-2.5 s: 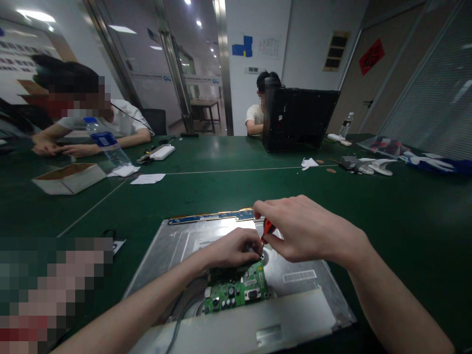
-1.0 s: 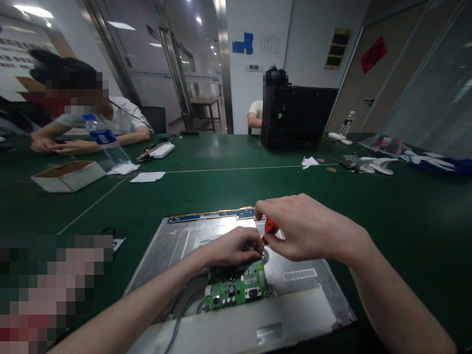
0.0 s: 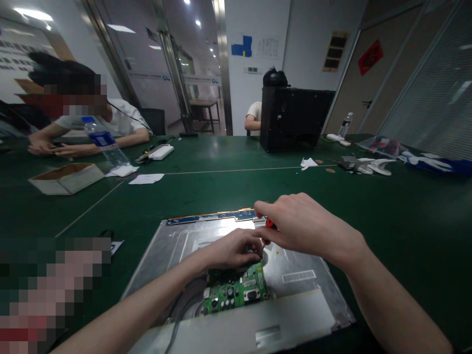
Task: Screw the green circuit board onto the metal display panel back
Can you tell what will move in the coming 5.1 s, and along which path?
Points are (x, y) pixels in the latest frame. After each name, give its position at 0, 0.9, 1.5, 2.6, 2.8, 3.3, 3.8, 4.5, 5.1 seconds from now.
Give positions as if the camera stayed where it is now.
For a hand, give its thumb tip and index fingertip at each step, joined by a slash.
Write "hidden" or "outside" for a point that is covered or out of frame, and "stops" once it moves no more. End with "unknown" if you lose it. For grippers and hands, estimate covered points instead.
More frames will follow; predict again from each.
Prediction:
orange-handled screwdriver: (270, 225) (269, 227) (268, 231) (269, 227) (270, 224) (284, 218) (292, 214) (303, 213) (296, 215)
left hand: (260, 260)/(261, 260) (262, 260)/(260, 261) (262, 260)/(260, 260) (261, 260)/(259, 260) (259, 259)/(260, 260) (240, 229)/(239, 229) (223, 244)/(222, 246) (265, 291)/(271, 303) (257, 302)/(268, 298)
right hand: (260, 231)/(264, 222) (263, 230)/(263, 222) (264, 235)/(260, 226) (260, 229)/(260, 221) (260, 228)/(263, 220) (274, 218)/(277, 209) (284, 216)/(285, 204) (293, 217)/(291, 200) (288, 220)/(284, 204)

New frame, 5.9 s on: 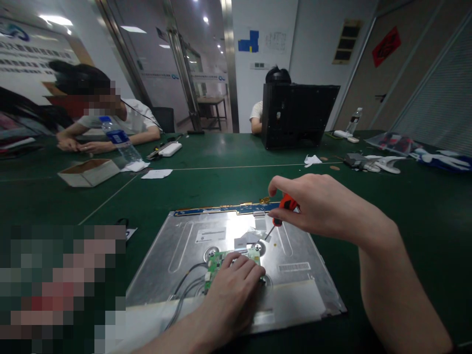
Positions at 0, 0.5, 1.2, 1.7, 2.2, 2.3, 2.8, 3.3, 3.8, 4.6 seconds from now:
orange-handled screwdriver: (283, 209) (284, 210) (286, 209) (286, 210) (288, 209) (291, 209) (298, 221) (277, 235) (257, 236) (254, 239)
left hand: (250, 295)/(261, 284) (255, 295)/(266, 288) (253, 277)/(266, 279) (262, 284)/(273, 284) (259, 291)/(268, 284) (259, 294)/(266, 285) (253, 285)/(260, 282) (266, 301)/(264, 299) (256, 311)/(258, 284) (256, 310)/(256, 286)
right hand: (274, 212)/(274, 200) (274, 214)/(273, 199) (276, 214)/(275, 199) (276, 214)/(274, 199) (279, 213)/(277, 198) (281, 213)/(278, 196) (290, 228)/(280, 211) (272, 242)/(268, 233) (253, 241)/(252, 237) (250, 242)/(248, 239)

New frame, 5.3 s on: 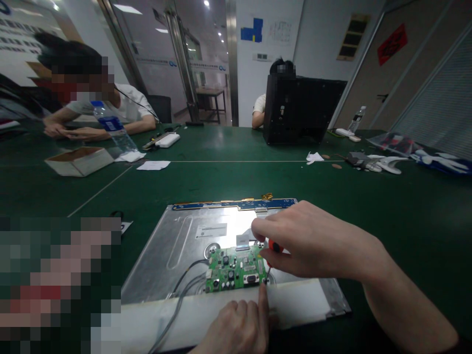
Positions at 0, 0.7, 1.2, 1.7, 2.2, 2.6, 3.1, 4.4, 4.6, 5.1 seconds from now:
orange-handled screwdriver: (273, 247) (273, 252) (273, 252) (272, 255) (271, 263) (272, 260) (270, 260) (271, 256) stops
right hand: (268, 251)/(273, 250) (269, 254)/(271, 253) (269, 255)/(270, 254) (264, 258)/(269, 256) (278, 268)/(271, 265) (272, 262)/(269, 259) (274, 262)/(269, 261) (276, 258)/(268, 255) stops

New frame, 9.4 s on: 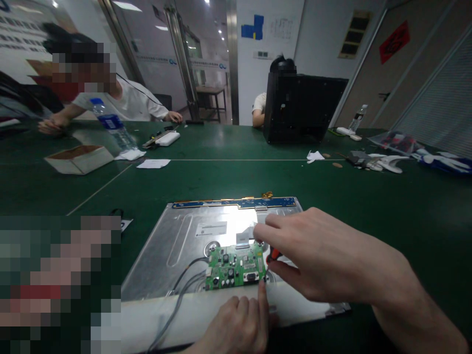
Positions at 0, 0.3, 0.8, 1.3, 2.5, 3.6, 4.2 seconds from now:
right hand: (276, 261)/(269, 252) (276, 257)/(269, 253) (276, 258)/(270, 255) (276, 261)/(272, 259) stops

